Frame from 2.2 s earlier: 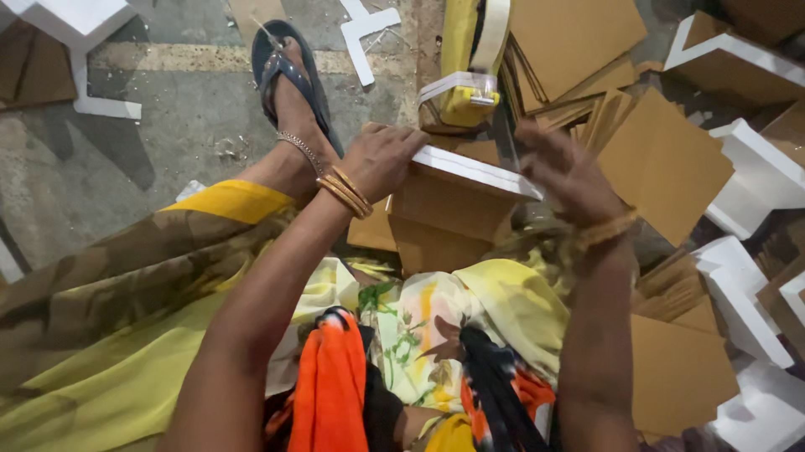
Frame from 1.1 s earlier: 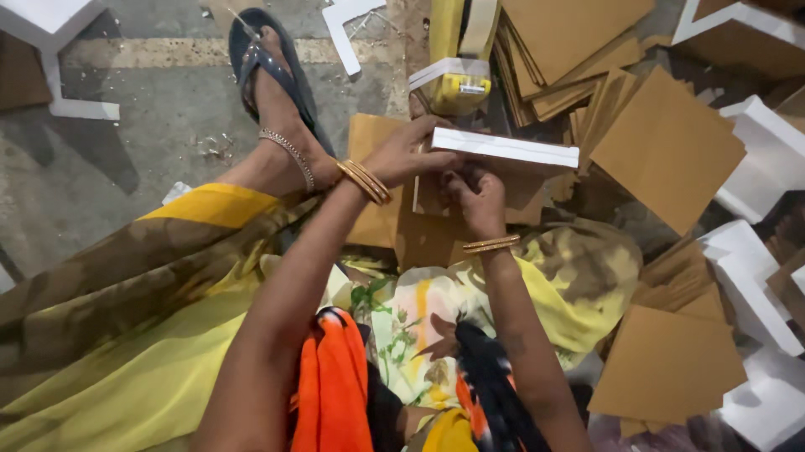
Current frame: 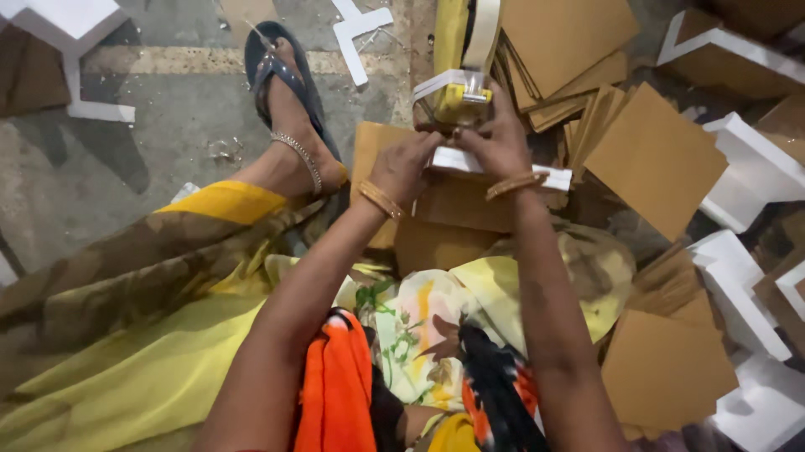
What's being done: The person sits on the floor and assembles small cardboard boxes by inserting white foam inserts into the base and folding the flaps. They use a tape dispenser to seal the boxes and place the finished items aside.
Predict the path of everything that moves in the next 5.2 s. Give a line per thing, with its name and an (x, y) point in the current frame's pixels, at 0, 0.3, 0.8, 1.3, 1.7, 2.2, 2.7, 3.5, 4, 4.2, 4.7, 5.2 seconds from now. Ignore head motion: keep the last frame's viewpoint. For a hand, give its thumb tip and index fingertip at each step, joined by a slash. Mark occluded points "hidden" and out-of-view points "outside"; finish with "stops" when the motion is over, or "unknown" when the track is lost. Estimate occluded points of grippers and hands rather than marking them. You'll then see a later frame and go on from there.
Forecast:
taped cardboard and foam corner piece: (488, 188) (484, 208) (483, 204) (483, 204) (484, 197) (475, 168) hidden hidden hidden hidden hidden hidden
white L-shaped foam insert: (69, 23) (69, 23) (69, 23) (69, 23) (69, 23) (69, 23) (69, 23) outside outside (470, 86) (443, 255) (427, 277)
brown cardboard sheet: hidden hidden hidden hidden hidden (441, 206) (441, 206) (441, 206) (441, 206) (441, 206) (449, 180) (433, 190)
left hand: (427, 170)/(440, 141) (432, 196)/(431, 172) (427, 190)/(426, 168) (443, 201)/(453, 166) (424, 188)/(436, 160) (410, 150)/(412, 131) (409, 180)/(409, 148) outside outside (358, 100)/(376, 45) (369, 210)/(389, 191) (365, 242)/(379, 228)
right hand: (454, 134)/(484, 72) (449, 165)/(467, 120) (450, 160)/(449, 153) (454, 162)/(452, 160) (443, 132)/(445, 133) (520, 176)/(531, 142) (353, 204)/(348, 175) (416, 193)/(436, 155) (415, 192)/(433, 152) (449, 175)/(459, 145) (504, 190)/(497, 191) (493, 186)/(497, 173)

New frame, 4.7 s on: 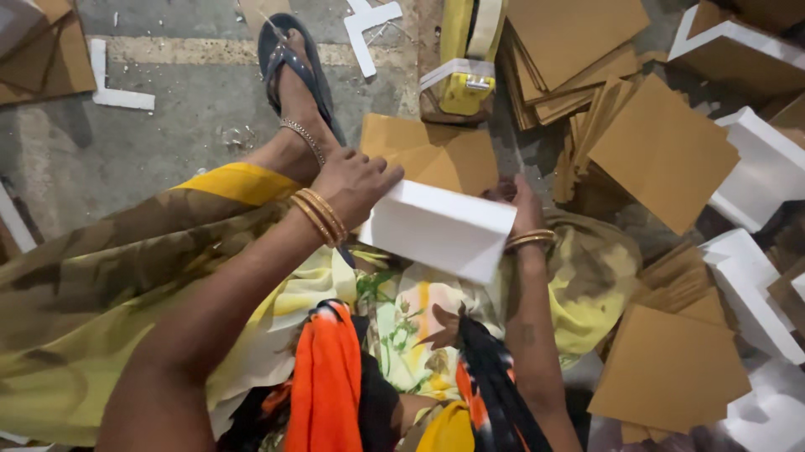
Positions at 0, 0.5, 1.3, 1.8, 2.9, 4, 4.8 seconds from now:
white L-shaped foam insert: (438, 230) (421, 250) (421, 207) (406, 182) (443, 166) (453, 171) (445, 149)
brown cardboard sheet: (450, 169) (432, 174) (411, 146) (408, 207) (424, 215) (430, 219) hidden
brown cardboard sheet: (663, 154) (663, 154) (663, 154) (663, 154) (663, 154) (673, 125) (448, 192)
left hand: (369, 193)/(389, 175) (364, 223)/(378, 209) (388, 184)/(404, 159) (378, 170)/(371, 121) (428, 165)/(418, 133) (446, 173)/(440, 142) (436, 151)/(442, 138)
right hand: (506, 181)/(499, 182) (493, 172)/(497, 160) (443, 156)/(441, 141) (426, 191)/(425, 141) (479, 157)/(487, 135) (673, 182)/(670, 147) (453, 227)/(443, 194)

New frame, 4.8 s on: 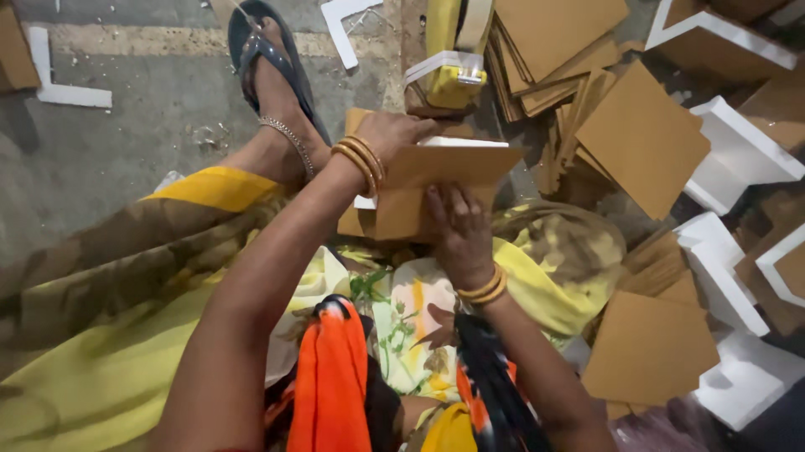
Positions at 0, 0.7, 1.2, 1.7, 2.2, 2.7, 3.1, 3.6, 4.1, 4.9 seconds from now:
white L-shaped foam insert: (440, 148) (437, 157) (436, 152) (435, 145) (428, 138) (423, 138) (412, 147) (416, 151) (412, 144) (417, 135)
brown cardboard sheet: (440, 191) (427, 196) (428, 183) (423, 180) (419, 176) (422, 182) (412, 186) (417, 184) (412, 185) (412, 173)
left hand: (424, 146)/(429, 132) (418, 163)/(427, 140) (409, 163)/(428, 127) (373, 161)/(361, 112) (403, 145)/(405, 107) (408, 151)/(423, 102) (407, 158)/(412, 120) (414, 145)/(420, 123) (411, 140)/(417, 118) (411, 136)/(420, 108)
right hand: (445, 225)/(436, 192) (446, 211)/(447, 187) (466, 155)/(490, 133) (458, 163)/(497, 129) (453, 154)/(485, 130) (451, 152)/(480, 129) (468, 152)/(468, 132) (488, 153)/(476, 130) (480, 75)/(477, 81) (462, 151)/(485, 138)

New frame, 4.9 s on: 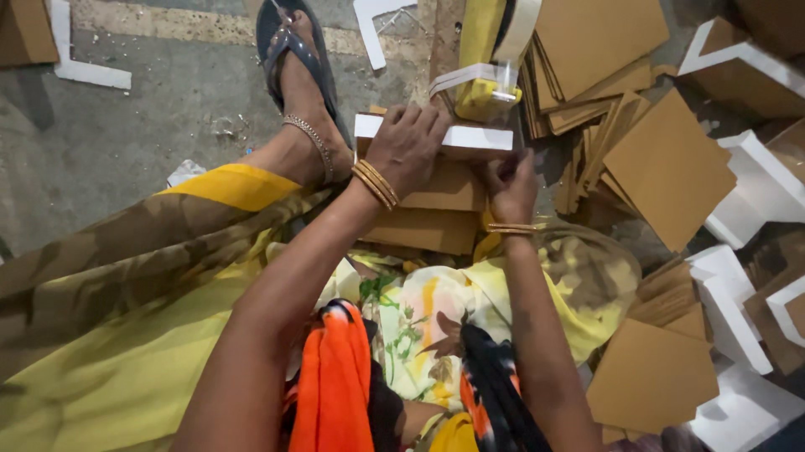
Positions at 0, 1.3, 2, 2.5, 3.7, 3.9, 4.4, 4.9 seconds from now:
white L-shaped foam insert: (435, 139) (437, 164) (472, 177) (471, 171) (516, 160) (516, 162) (507, 174) (497, 180)
brown cardboard sheet: (430, 180) (427, 202) (467, 209) (464, 204) (493, 192) (494, 194) (483, 205) (480, 208)
left hand: (430, 141)/(442, 113) (439, 163)/(452, 145) (413, 154)/(433, 139) (411, 160)/(430, 137) (444, 159)/(458, 128) (444, 165)/(455, 116) (427, 166)/(448, 134) (437, 176)/(442, 144)
right hand: (478, 159)/(502, 148) (486, 161)/(478, 139) (538, 214)/(526, 171) (503, 75)/(501, 77) (482, 177)/(490, 169) (496, 137)/(521, 99) (468, 130)/(503, 73) (462, 142)/(497, 96)

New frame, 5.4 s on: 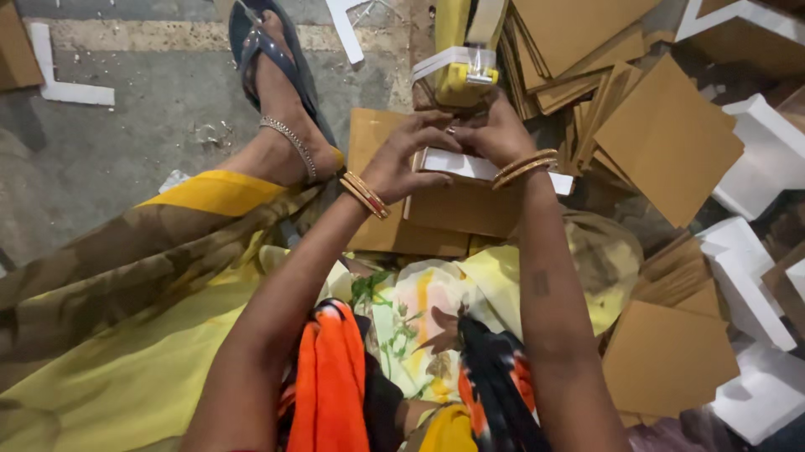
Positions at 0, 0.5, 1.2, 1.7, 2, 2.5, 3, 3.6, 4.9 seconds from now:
white L-shaped foam insert: (491, 172) (492, 169) (498, 127) (417, 142) (414, 140) (418, 126) (417, 128) (412, 135) (460, 155)
brown cardboard sheet: (475, 203) (473, 201) (493, 168) (417, 180) (414, 180) (419, 171) (418, 173) (414, 177) (457, 193)
left hand: (448, 182)/(453, 148) (421, 175)/(434, 143) (438, 166)/(440, 120) (424, 147)/(432, 118) (418, 146)/(430, 118) (423, 129)/(431, 102) (422, 137)/(434, 108) (423, 140)/(435, 112) (398, 143)/(418, 124)
right hand: (454, 134)/(465, 87) (461, 119)/(485, 83) (502, 185)/(512, 160) (509, 148)/(520, 127) (485, 60)/(477, 61) (468, 164)/(468, 161) (466, 156)/(499, 119) (471, 97)/(490, 51) (517, 184)/(506, 147)

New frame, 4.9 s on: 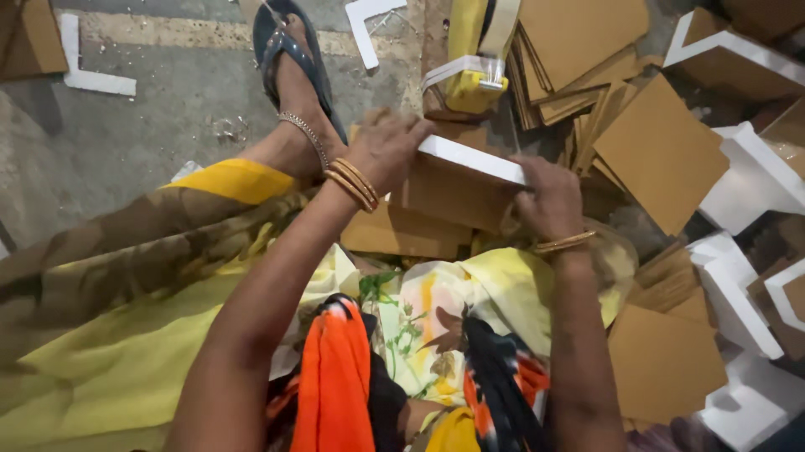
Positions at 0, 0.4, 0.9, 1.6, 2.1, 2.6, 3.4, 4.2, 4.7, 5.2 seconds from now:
white L-shaped foam insert: (468, 161) (481, 173) (502, 144) (508, 141) (507, 146) (502, 163) (504, 165) (499, 179) stops
brown cardboard sheet: (463, 197) (468, 205) (484, 182) (492, 180) (490, 186) (479, 198) (486, 198) (480, 210) stops
left hand: (408, 146)/(428, 129) (415, 157)/(433, 141) (437, 135)/(447, 116) (467, 150)/(461, 110) (442, 157)/(447, 107) (439, 159)/(447, 130) (434, 173)/(450, 132) (437, 180)/(441, 156) (440, 183)/(443, 154) (461, 187)/(464, 156)
right hand: (521, 190)/(512, 154) (518, 84)/(510, 84) (457, 163)/(458, 154) (456, 168)/(453, 159) (485, 152)/(507, 125) (481, 174)/(513, 117) (485, 147)/(520, 92) (466, 139)/(485, 113) (450, 145)/(450, 137) (459, 144)/(452, 126)

